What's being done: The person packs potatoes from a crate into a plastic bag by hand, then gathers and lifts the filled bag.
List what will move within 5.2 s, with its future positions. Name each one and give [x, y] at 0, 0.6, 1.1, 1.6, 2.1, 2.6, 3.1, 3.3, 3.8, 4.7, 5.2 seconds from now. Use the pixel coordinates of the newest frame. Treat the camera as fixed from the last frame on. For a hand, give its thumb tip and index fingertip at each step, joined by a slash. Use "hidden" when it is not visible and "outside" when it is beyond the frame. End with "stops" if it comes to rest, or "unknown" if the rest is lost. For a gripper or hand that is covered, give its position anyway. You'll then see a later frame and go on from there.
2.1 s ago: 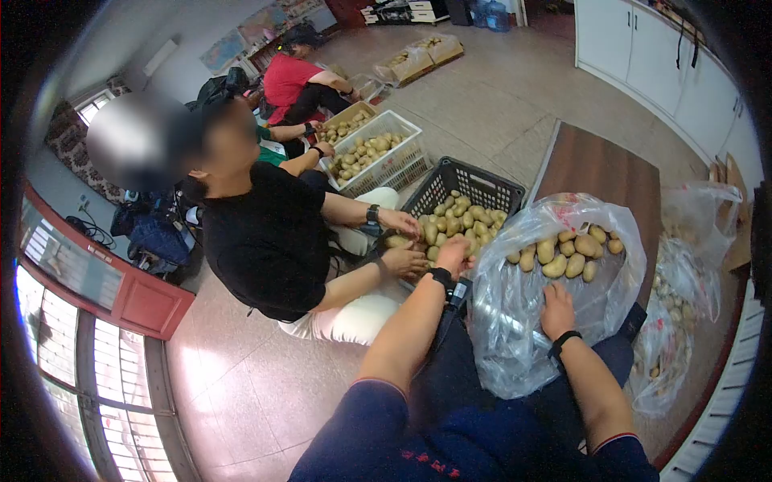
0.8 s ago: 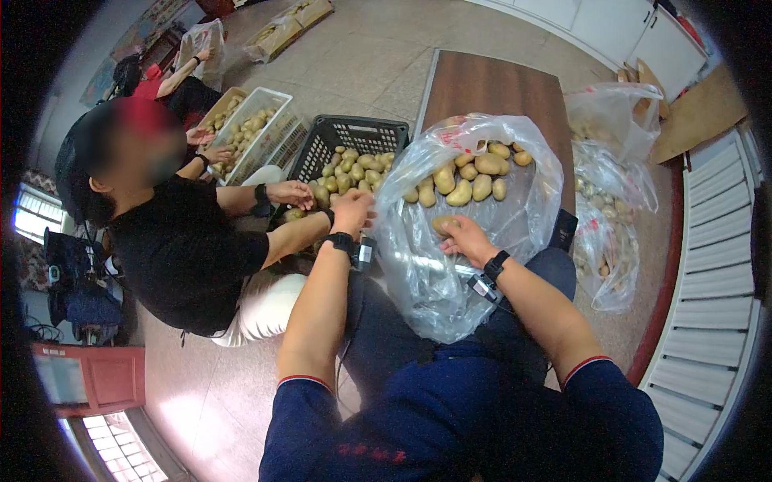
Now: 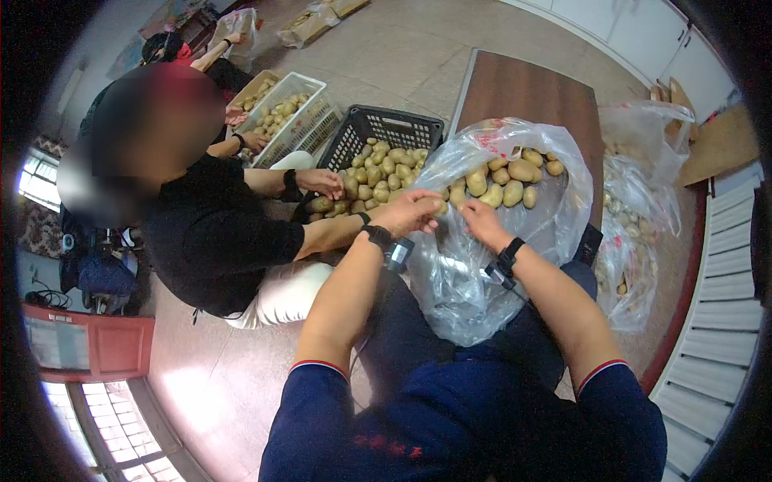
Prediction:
yellow potato: [437, 207] [382, 192] hidden hidden hidden hidden hidden hidden hidden hidden hidden
oblong yellow potato: [491, 196] [490, 201] [492, 217] [485, 237] [440, 219] [400, 192] hidden hidden hidden hidden hidden
left hand: [437, 199]/[441, 195] [374, 179]/[376, 176] [377, 214]/[372, 203] [377, 196]/[376, 199] [432, 194]/[434, 198] [392, 180]/[396, 183] [364, 194]/[366, 196] [369, 190]/[373, 191] [388, 203]/[387, 210] [433, 203]/[432, 202] [434, 186]/[434, 183]
right hand: [460, 204]/[460, 208] [492, 208]/[488, 194] [492, 231]/[488, 224] [485, 240]/[484, 232] [453, 197]/[443, 209] [472, 223]/[484, 219] [481, 246]/[488, 247] [494, 234]/[495, 236] [487, 251]/[489, 247] [485, 248]/[501, 238] [505, 144]/[508, 145]

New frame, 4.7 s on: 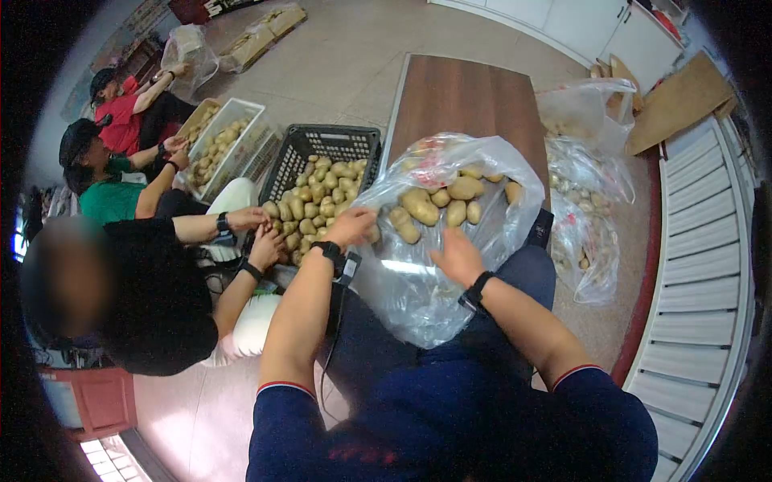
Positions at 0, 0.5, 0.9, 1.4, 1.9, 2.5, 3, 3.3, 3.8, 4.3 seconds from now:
brownish potato: hidden hidden hidden hidden hidden hidden hidden hidden [389, 217] [349, 201]
left hand: [375, 212]/[374, 211] [373, 196]/[373, 193] [357, 201]/[357, 195] [352, 200]/[352, 198] [352, 201]/[350, 199] [351, 205]/[352, 205] [343, 207]/[340, 206] [342, 199]/[347, 205] [380, 202]/[391, 211] [340, 188]/[346, 187]
right hand: [432, 247]/[446, 235] [440, 144]/[443, 144] [439, 143]/[451, 135] [377, 222]/[376, 205] [371, 230]/[367, 211] [386, 242]/[386, 218] [407, 250]/[401, 226] [412, 255]/[404, 239] [386, 228]/[387, 202] [432, 222]/[437, 205]

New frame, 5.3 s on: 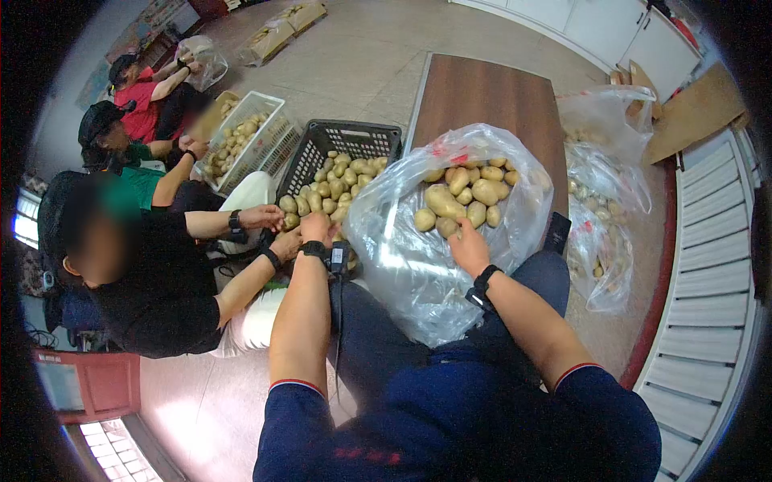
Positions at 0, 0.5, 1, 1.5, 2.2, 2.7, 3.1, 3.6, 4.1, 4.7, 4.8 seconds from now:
oval potato: [448, 227] [436, 228] [382, 193] [338, 188] hidden hidden hidden hidden hidden hidden hidden
large long potato: [444, 201] [444, 201] [444, 201] [444, 201] [438, 200] [447, 211] [423, 214] [401, 204] [332, 190] hidden hidden
left hand: [332, 221]/[325, 217] [387, 198]/[389, 201] [390, 193]/[391, 195] [340, 186]/[346, 194] [332, 199]/[334, 202] [366, 187]/[366, 184] [400, 194]/[393, 193] [390, 193]/[395, 189] [322, 182]/[322, 189] [323, 191]/[319, 189] [328, 187]/[330, 183]
right hand: [452, 232]/[460, 220] [441, 214]/[434, 220] [399, 208]/[395, 208] [451, 217]/[454, 195] [444, 221]/[455, 202] [445, 220]/[455, 212] [438, 210]/[432, 209] [423, 202]/[414, 204] [441, 218]/[442, 213] [458, 211]/[464, 196] [464, 206]/[473, 189]

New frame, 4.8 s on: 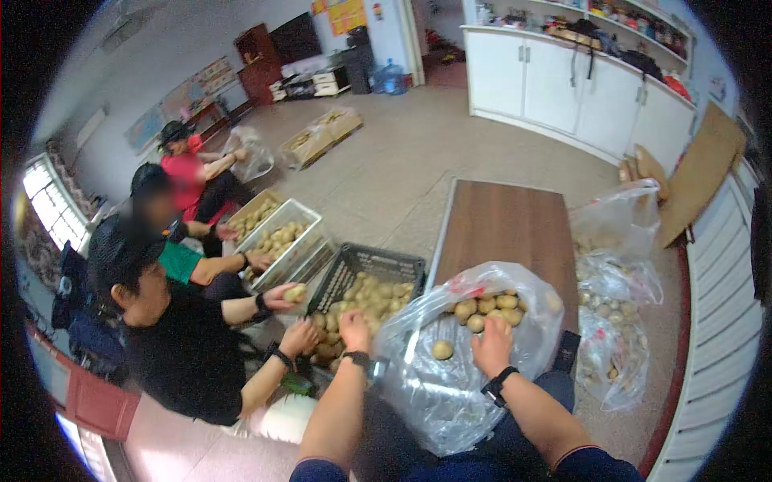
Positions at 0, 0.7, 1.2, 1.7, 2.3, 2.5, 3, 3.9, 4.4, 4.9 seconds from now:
yellow potato: hidden [486, 330] [467, 342] [468, 341] [460, 342] [457, 343] [419, 348] hidden hidden hidden
oval potato: hidden hidden hidden hidden hidden hidden hidden [465, 339] [465, 339] [474, 352]
left hand: [357, 310]/[359, 307] [397, 324]/[402, 320] [411, 328]/[411, 331] [409, 332]/[411, 334] [403, 332]/[406, 335] [403, 326]/[404, 333] [412, 329]/[416, 338] [349, 321]/[349, 318] [357, 329]/[352, 323] [365, 317]/[368, 318]
right hand: [477, 336]/[486, 321] [477, 348]/[491, 325] [470, 357]/[469, 339] [473, 360]/[477, 349] [460, 359]/[463, 341] [455, 345]/[456, 338] [427, 332]/[426, 344] [476, 358]/[478, 340] [478, 351]/[481, 337] [473, 341]/[472, 341]

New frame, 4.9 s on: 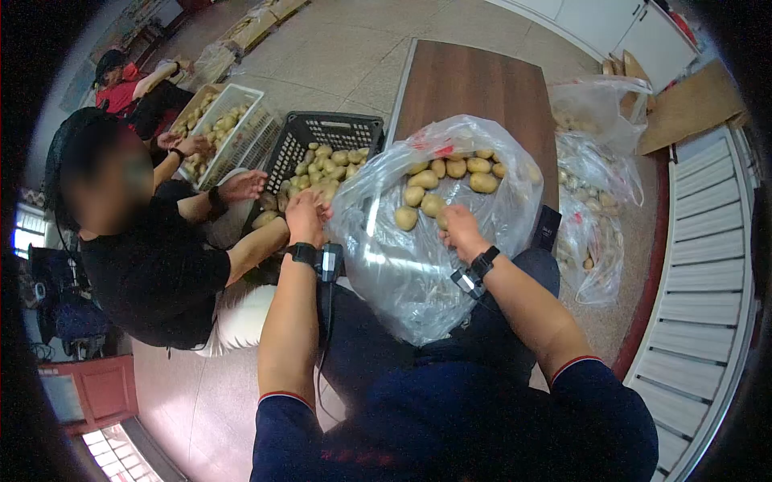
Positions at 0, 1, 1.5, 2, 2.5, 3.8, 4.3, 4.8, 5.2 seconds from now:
oval potato: [444, 221] [357, 196] [320, 191] hidden hidden hidden hidden hidden hidden
round yellow potato: [405, 218] [399, 219] [424, 199] [431, 204] [424, 217] [311, 202] hidden hidden hidden
oblong yellow potato: hidden hidden hidden hidden hidden hidden [450, 212] [445, 202] [383, 214]
left hand: [314, 188]/[319, 188] [351, 180]/[357, 181] [312, 184]/[313, 179] [317, 199]/[309, 194] [350, 187]/[354, 188] [301, 191]/[307, 190] [321, 210]/[314, 200] [331, 181]/[334, 181] [377, 190]/[381, 196]
right hand: [442, 207]/[440, 207] [399, 221]/[391, 195] [415, 230]/[405, 207] [429, 228]/[420, 212] [415, 223]/[418, 202] [443, 222]/[443, 205] [448, 212]/[451, 200] [446, 197]/[447, 187] [388, 202]/[390, 203]

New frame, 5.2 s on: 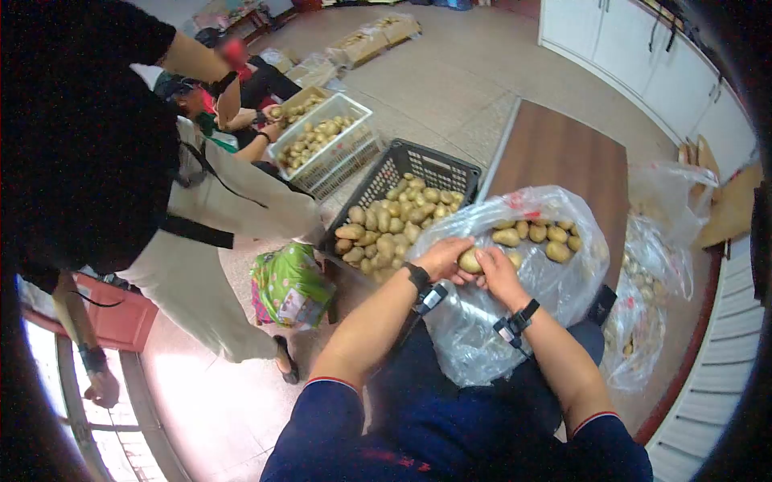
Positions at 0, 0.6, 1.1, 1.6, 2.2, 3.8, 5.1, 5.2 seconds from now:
oblong yellow potato: [470, 260] [424, 223] hidden hidden hidden hidden hidden hidden
left hand: [473, 237]/[473, 244] [415, 215]/[419, 213] [395, 219]/[399, 216] [402, 230]/[402, 221] [447, 230]/[449, 231] [394, 226]/[401, 227] [422, 215]/[427, 219] [411, 214]/[416, 217]
right hand: [479, 251]/[478, 252] [501, 254]/[501, 235] [511, 257]/[509, 242] [517, 270]/[512, 258] [491, 268]/[502, 255] [504, 280]/[510, 282] [530, 244]/[540, 236] [548, 239]/[558, 232]

